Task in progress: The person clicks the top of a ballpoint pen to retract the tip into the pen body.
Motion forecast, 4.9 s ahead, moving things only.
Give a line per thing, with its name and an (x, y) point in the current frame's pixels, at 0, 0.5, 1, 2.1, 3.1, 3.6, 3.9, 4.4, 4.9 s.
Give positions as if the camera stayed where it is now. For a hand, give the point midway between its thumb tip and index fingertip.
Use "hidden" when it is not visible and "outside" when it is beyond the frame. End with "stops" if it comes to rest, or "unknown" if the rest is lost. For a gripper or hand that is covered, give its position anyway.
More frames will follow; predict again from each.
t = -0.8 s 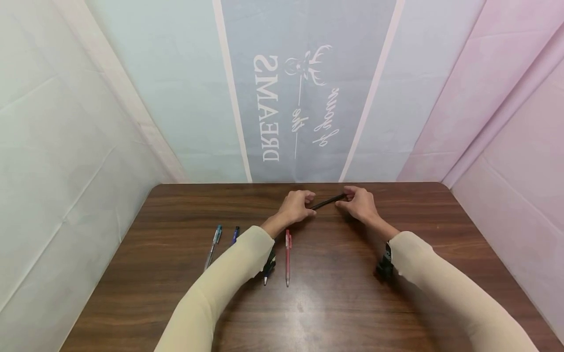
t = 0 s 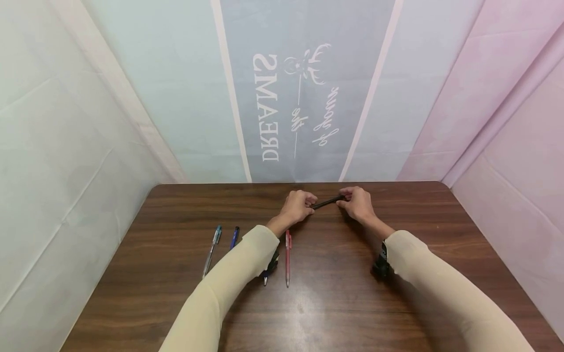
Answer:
black ballpoint pen: (328, 201) (328, 202) (326, 202) (323, 198) (319, 203) (317, 205) (316, 206) stops
left hand: (320, 206) (319, 206) (318, 206) (320, 209) (325, 213) stops
right hand: (344, 197) (343, 200) (343, 201) (338, 187) (327, 182) (321, 185) (320, 187) stops

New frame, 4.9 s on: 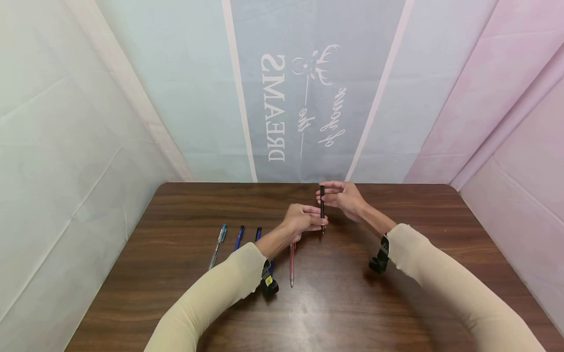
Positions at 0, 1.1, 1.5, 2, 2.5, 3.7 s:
black ballpoint pen: (323, 210) (320, 214) (316, 221) (312, 230) (311, 238) (310, 254)
left hand: (330, 217) (328, 224) (323, 232) (319, 242) (318, 253) (316, 272)
right hand: (328, 190) (324, 195) (319, 202) (315, 209) (315, 218) (314, 235)

